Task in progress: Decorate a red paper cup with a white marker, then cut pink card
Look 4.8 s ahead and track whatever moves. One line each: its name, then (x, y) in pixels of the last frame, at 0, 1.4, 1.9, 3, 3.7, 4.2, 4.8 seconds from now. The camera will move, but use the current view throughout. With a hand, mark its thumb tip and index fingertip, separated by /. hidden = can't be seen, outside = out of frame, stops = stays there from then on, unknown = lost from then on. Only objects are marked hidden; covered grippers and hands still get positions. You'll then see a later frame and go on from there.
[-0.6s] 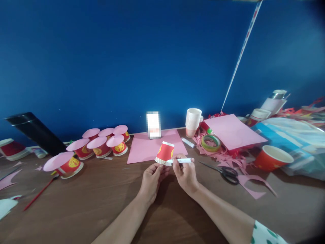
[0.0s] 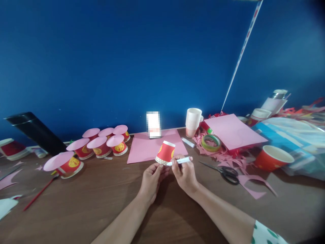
red paper cup with gold emblem: (166, 152) (165, 153) (164, 152) (169, 146) stops
white marker: (180, 161) (182, 159) (183, 159) (181, 156) stops
right hand: (174, 160)/(172, 163) (176, 158)/(173, 161) (177, 158)/(174, 162) (169, 158)/(178, 147) (169, 156)/(178, 145) (170, 155)/(178, 144) (167, 160)/(177, 144)

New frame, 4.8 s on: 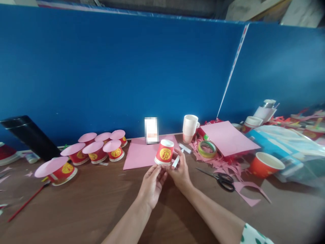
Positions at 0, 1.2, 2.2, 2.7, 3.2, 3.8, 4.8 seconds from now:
red paper cup with gold emblem: (165, 152) (159, 155) stops
right hand: (164, 166)/(174, 150) (174, 163)/(171, 156) (174, 157)/(174, 151) stops

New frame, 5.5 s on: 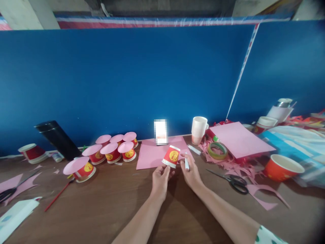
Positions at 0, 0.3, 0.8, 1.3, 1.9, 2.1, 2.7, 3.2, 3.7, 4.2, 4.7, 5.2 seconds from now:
left hand: (170, 165)/(171, 164) (170, 165)/(169, 164) (170, 166)/(171, 164) (171, 166)/(171, 164) (173, 168)/(172, 166) (175, 169)/(174, 167) stops
right hand: (183, 161)/(181, 156) (184, 161)/(183, 155) (183, 161)/(181, 157) (185, 162)/(182, 156) (181, 169)/(178, 167) (181, 168)/(178, 168) (181, 167)/(178, 169) (181, 167)/(178, 170) (181, 166)/(179, 169) stops

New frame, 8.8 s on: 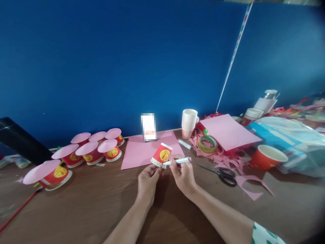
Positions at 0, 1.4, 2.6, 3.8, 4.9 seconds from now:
right hand: (173, 160)/(170, 162) (173, 160)/(172, 163) (174, 155)/(176, 146) (176, 160)/(176, 147) (176, 160)/(175, 164)

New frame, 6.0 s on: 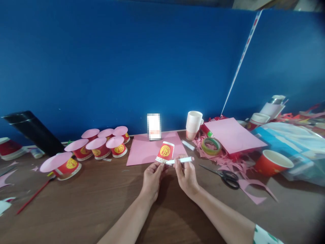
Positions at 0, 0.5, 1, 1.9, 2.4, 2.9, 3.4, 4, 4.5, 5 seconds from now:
left hand: (165, 164)/(165, 164) (166, 165)/(166, 163) (166, 164)/(166, 164) (165, 164)/(165, 164) (165, 164)/(164, 164) (165, 164)/(165, 164) (165, 164)/(165, 164) (162, 162)/(161, 161) (158, 161)/(157, 161) (159, 163)/(158, 163)
right hand: (178, 160)/(175, 162) (180, 159)/(177, 161) (180, 158)/(178, 161) (179, 159)/(178, 159) (179, 159)/(177, 161) (179, 159)/(176, 160) (180, 158)/(178, 159) (180, 156)/(179, 148) (178, 161)/(176, 148) (178, 162)/(176, 150)

